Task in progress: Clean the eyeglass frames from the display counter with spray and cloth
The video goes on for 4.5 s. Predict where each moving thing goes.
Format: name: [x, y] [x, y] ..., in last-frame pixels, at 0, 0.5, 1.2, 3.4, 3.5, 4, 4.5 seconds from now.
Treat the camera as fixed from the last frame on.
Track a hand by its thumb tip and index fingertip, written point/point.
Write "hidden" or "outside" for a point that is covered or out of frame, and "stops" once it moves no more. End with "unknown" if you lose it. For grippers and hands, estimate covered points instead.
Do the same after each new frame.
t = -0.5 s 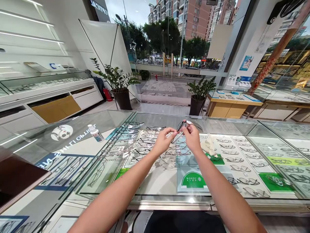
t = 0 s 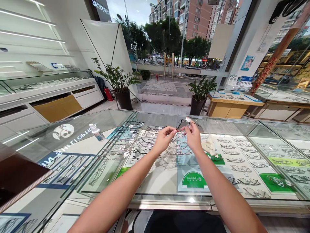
thin dark-rimmed eyeglasses: [180, 128] [166, 123] [172, 125] [221, 115] [218, 116] [211, 120] [207, 118]
beige cleaning cloth: [209, 145] [209, 145] [209, 145] [211, 149] [210, 152] [201, 155] [201, 155]
left hand: [177, 131]/[176, 132] [167, 123]/[166, 124] [172, 126]/[171, 127] [203, 147]/[205, 147] [200, 153]/[202, 152] [105, 127]/[87, 124] unknown
right hand: [186, 127]/[185, 119] [187, 127]/[186, 125] [174, 133]/[176, 124] [218, 115]/[214, 113] [217, 116]/[214, 114] [209, 118]/[206, 117] [204, 120]/[202, 118]

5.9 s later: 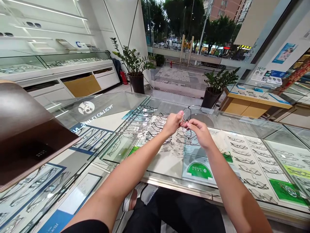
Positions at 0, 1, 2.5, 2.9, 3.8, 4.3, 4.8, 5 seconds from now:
thin dark-rimmed eyeglasses: [186, 123] [198, 116] [210, 112] [232, 113] [223, 112] [202, 117] [192, 118] [191, 120]
small spray bottle with white cap: [181, 117] [183, 124] [155, 108] stops
beige cleaning cloth: [220, 142] [220, 142] [220, 142] [220, 142] [197, 120] [184, 118] [187, 115] [190, 115]
left hand: [183, 111]/[179, 125] [191, 119]/[181, 130] [159, 110]/[155, 109] [175, 110]/[174, 104] [186, 109]/[186, 110] [183, 109]/[179, 109] [186, 110]/[184, 110] [185, 108]/[186, 110]
right hand: [187, 124]/[185, 128] [199, 116]/[196, 118] [212, 112]/[211, 114] [239, 108]/[237, 110] [224, 110]/[221, 112] [202, 117]/[199, 119] [192, 121]/[190, 124] [192, 121]/[189, 124]

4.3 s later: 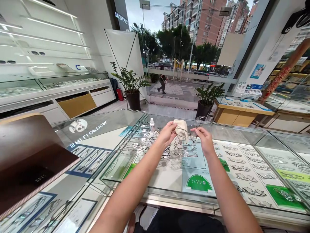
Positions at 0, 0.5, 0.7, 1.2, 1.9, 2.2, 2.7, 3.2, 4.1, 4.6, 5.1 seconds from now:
thin dark-rimmed eyeglasses: [196, 130] [187, 132] [187, 133] [185, 134] [186, 134] [185, 133] [183, 139] [184, 134] [184, 133] [192, 130] [176, 144]
beige cleaning cloth: [180, 132] [182, 130] [184, 130] [189, 129] [189, 131] [189, 130] [189, 134] [188, 129] [186, 130] [179, 135] [182, 155]
left hand: [179, 124]/[176, 124] [181, 124]/[180, 124] [180, 123]/[181, 124] [186, 128]/[185, 127] [187, 130]/[186, 130] [185, 127]/[184, 133] [187, 129]/[185, 133] [188, 131]/[186, 128] [183, 124]/[185, 129] [176, 122]/[181, 127] [184, 146]/[183, 148]
right hand: [195, 129]/[193, 132] [188, 134]/[186, 137] [187, 134]/[185, 137] [185, 135]/[183, 138] [184, 136]/[183, 139] [186, 136]/[183, 138] [182, 138]/[180, 140] [184, 136]/[182, 139] [184, 136]/[182, 137] [193, 134]/[191, 136] [193, 140]/[191, 143]

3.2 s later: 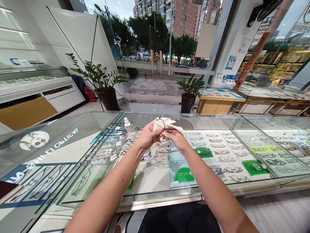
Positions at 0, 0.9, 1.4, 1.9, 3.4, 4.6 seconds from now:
thin dark-rimmed eyeglasses: [162, 131] [161, 131] [169, 126] [153, 144] [176, 117] [166, 123]
beige cleaning cloth: [165, 126] [163, 127] [158, 133] [161, 154] [163, 131] [162, 138]
left hand: [164, 128]/[164, 124] [159, 121]/[163, 126] [153, 119]/[159, 124] [161, 145]/[162, 147] [161, 125]/[164, 125] [164, 126]/[171, 131]
right hand: [162, 133]/[160, 137] [162, 133]/[160, 135] [169, 130]/[168, 132] [171, 136]/[171, 140] [174, 120]/[174, 121] [164, 127]/[162, 127]

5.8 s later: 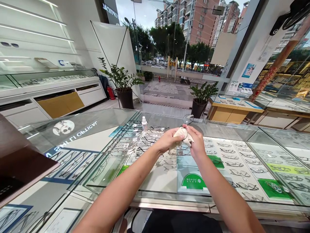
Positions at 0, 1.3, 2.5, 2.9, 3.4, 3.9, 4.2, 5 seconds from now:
thin dark-rimmed eyeglasses: [186, 128] [188, 126] [184, 127] [186, 126] [187, 127] [207, 119] [209, 121] [209, 112]
beige cleaning cloth: [182, 135] [183, 135] [180, 140] [181, 139] [181, 140] [186, 133] [193, 150] [203, 169]
left hand: [186, 136]/[187, 134] [186, 135]/[187, 135] [184, 129]/[184, 133] [187, 135]/[185, 134] [187, 129]/[184, 134] [185, 129]/[184, 134] [194, 142]/[192, 140] [181, 121]/[175, 107]
right hand: [186, 127]/[184, 127] [188, 126]/[187, 126] [184, 128]/[183, 130] [185, 127]/[184, 129] [186, 127]/[186, 129] [207, 119]/[206, 121] [214, 118]/[213, 119] [209, 108]/[208, 113]

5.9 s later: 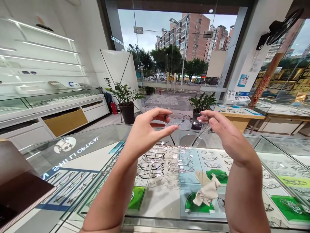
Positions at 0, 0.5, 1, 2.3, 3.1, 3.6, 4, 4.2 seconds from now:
thin dark-rimmed eyeglasses: [186, 120] [179, 119] [180, 118] [183, 117] stops
left hand: [179, 127]/[173, 116] [170, 126]/[164, 113] [171, 125]/[164, 111] [180, 123]/[171, 111] [178, 122]/[172, 114] stops
right hand: [206, 122]/[200, 115] [200, 123]/[193, 123] [202, 120]/[199, 118] [193, 123]/[199, 110] [189, 122]/[197, 114] stops

